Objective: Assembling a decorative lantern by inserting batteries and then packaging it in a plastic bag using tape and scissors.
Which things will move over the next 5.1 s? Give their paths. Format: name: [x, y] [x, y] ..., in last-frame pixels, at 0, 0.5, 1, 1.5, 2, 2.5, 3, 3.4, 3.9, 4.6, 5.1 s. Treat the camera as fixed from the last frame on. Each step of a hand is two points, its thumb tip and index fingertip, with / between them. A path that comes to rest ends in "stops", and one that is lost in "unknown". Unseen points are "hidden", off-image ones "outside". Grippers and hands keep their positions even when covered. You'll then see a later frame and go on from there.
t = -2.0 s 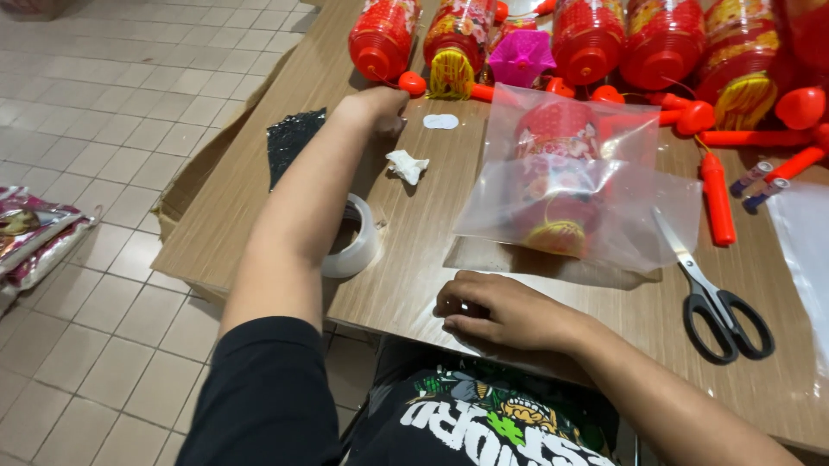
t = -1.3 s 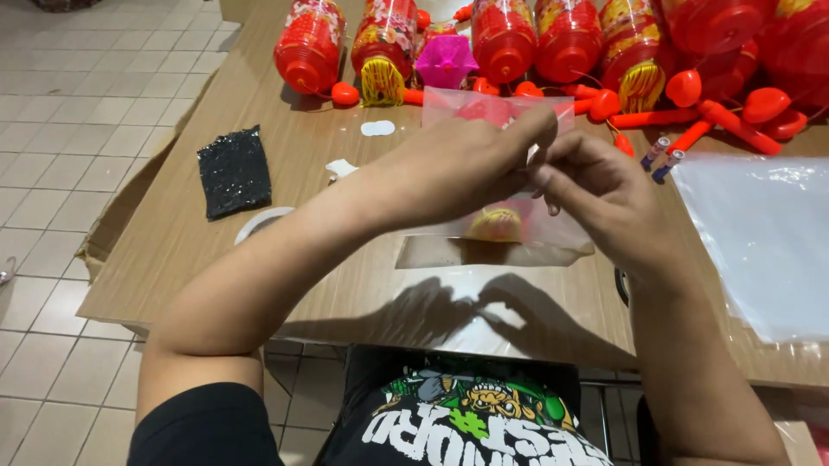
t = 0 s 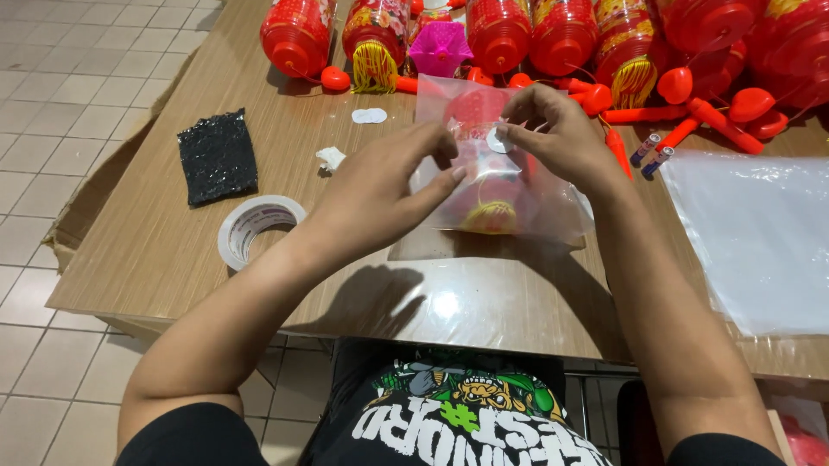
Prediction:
roll of clear tape: [263, 233] [261, 244] [247, 234] [317, 230] [325, 248] [328, 250] [337, 249] [344, 244] [352, 251] [344, 248] [343, 250]
left hand: [464, 175]/[453, 168] [290, 212]/[285, 209] [294, 249]/[285, 238] [344, 250]/[332, 256] [338, 216]/[332, 207] [333, 198]/[335, 215] [340, 203]/[338, 208] [360, 231]/[355, 227] [356, 205]/[352, 200] [316, 259]/[348, 186] [209, 206]/[335, 163]
right hand: [497, 127]/[506, 122] [559, 66]/[584, 51] [354, 261]/[345, 234] [341, 248]/[340, 236] [361, 274]/[358, 256] [361, 278]/[357, 261] [357, 274]/[346, 264] [364, 253]/[348, 249] [370, 253]/[369, 242] [367, 189]/[356, 193] [354, 205]/[359, 197]

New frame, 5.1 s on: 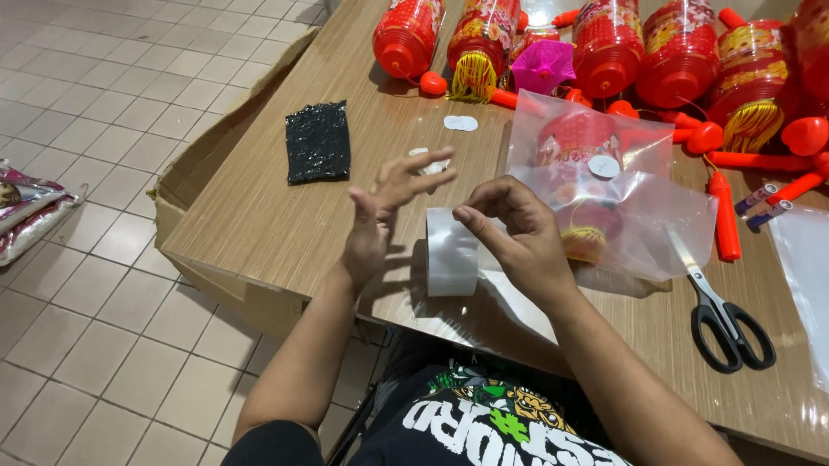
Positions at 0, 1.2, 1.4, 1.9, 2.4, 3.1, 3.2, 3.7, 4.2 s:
black-handled scissors: [710, 298] [710, 298] [708, 301] [723, 312] [677, 281] [597, 228] [589, 227] [561, 212] [560, 204]
left hand: [341, 192]/[453, 170] [362, 194]/[470, 204] [364, 196]/[469, 200] [441, 206]/[472, 192] [427, 190]/[471, 187] [384, 183]/[473, 205] stops
right hand: [462, 212]/[468, 205] [618, 265]/[616, 238] [712, 324]/[716, 306] [722, 351]/[742, 340] unknown

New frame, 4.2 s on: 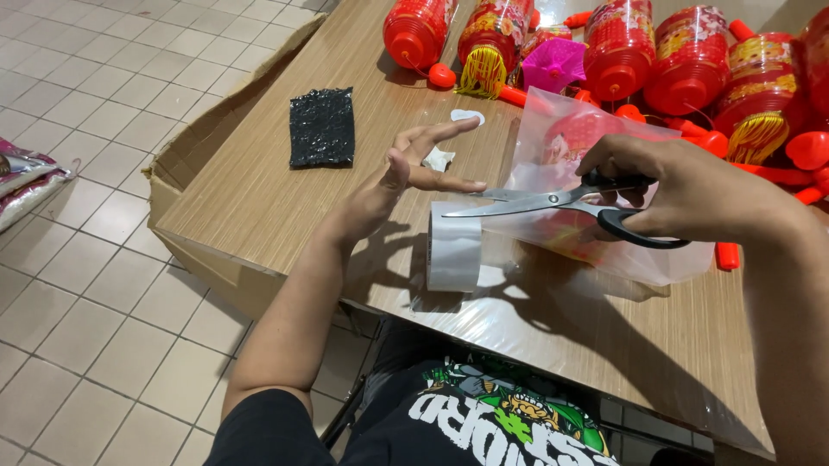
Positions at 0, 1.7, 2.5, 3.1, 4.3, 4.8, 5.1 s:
roll of clear tape: [455, 246] [416, 212] [389, 208] [378, 202] stops
black-handled scissors: [567, 199] outside [712, 295] [708, 296] [823, 305] stops
left hand: [396, 157]/[482, 192] [427, 254]/[409, 127] [426, 220]/[407, 121] [505, 290]/[509, 172] [576, 234]/[592, 156] [600, 206]/[630, 146] [609, 212]/[624, 136]
right hand: [599, 227]/[588, 190] [772, 251]/[804, 240] [712, 323]/[729, 307] [717, 310]/[727, 298] [696, 175]/[721, 138] [655, 144]/[680, 126] [628, 160]/[641, 140]

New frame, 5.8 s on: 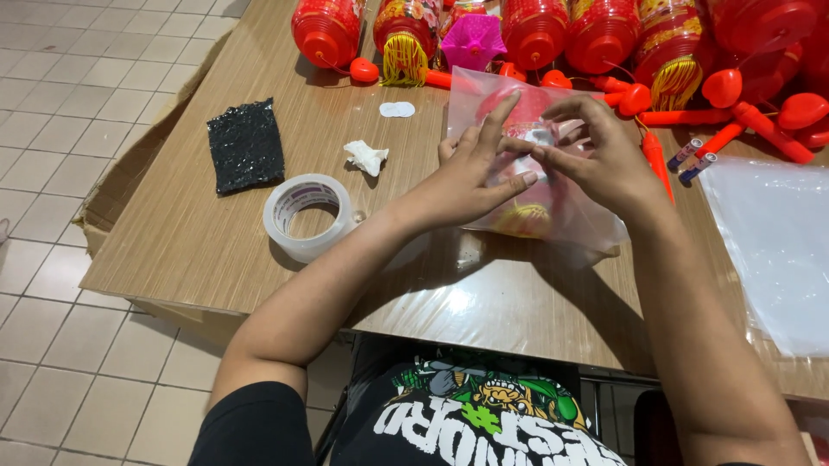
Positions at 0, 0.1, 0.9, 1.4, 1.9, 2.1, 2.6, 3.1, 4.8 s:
red lantern in clear plastic bag: [526, 168] [526, 168] [526, 168] [526, 168] [526, 168] [526, 168] [526, 168] [526, 168] outside
round white label: [538, 138] [538, 138] [538, 138] [538, 138] [538, 138] [538, 138] [538, 138] [538, 138] outside
left hand: [536, 179]/[518, 97] [535, 181]/[516, 97] [533, 184]/[518, 99] [529, 183]/[515, 99] [529, 185]/[515, 101] [530, 186]/[519, 101] [559, 180]/[565, 103] [521, 144]/[494, 76] [709, 368]/[731, 349]
right hand: [534, 151]/[544, 120] [535, 154]/[549, 109] [541, 154]/[546, 135] [549, 156]/[562, 118] [553, 174]/[558, 145] [562, 166]/[594, 118] [600, 167]/[612, 141] [658, 152]/[655, 150] outside

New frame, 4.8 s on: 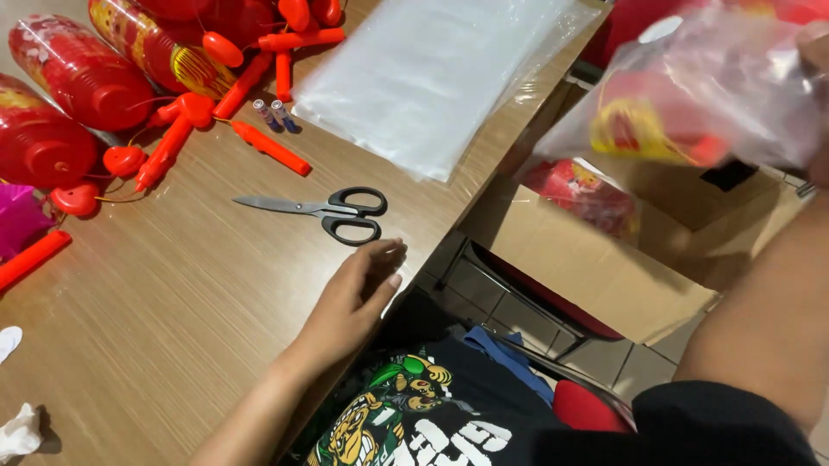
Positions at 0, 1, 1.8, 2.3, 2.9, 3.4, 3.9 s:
red lantern in clear plastic bag: [686, 93] [565, 198] hidden hidden hidden hidden hidden
empty clear plastic bag: [434, 71] [434, 71] [429, 67] [419, 71] [383, 110] [261, 332] [274, 350]
left hand: [398, 278]/[399, 243] [139, 371]/[118, 344] [146, 343]/[126, 323] [163, 358]/[151, 332] [104, 359]/[102, 333] [42, 385]/[91, 335] [179, 368]/[128, 337]
right hand: [798, 42]/[796, 36] [375, 150]/[381, 131] [327, 127]/[348, 106] [381, 69]/[381, 71] [285, 204]/[235, 212] outside [196, 350]/[186, 302]

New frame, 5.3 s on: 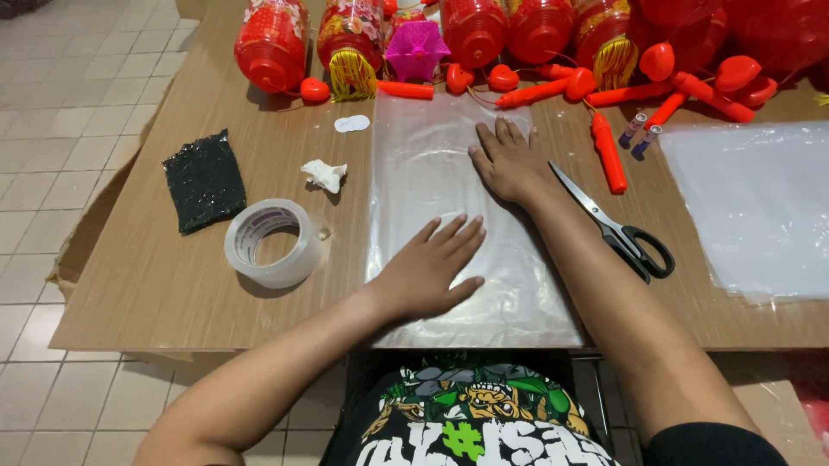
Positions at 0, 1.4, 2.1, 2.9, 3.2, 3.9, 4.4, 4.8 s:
left hand: [481, 282]/[485, 232] [532, 193]/[541, 160] [437, 177]/[424, 144] [473, 273]/[476, 228] [429, 289]/[438, 247] [428, 181]/[423, 166] [435, 183]/[430, 168] [426, 228]/[430, 208]
right hand: [471, 148]/[481, 128] [507, 319]/[502, 278] [506, 320]/[504, 279] [505, 318]/[502, 276] [524, 285]/[521, 263] [494, 131]/[482, 131] [450, 132]/[454, 126] [418, 132]/[444, 121]

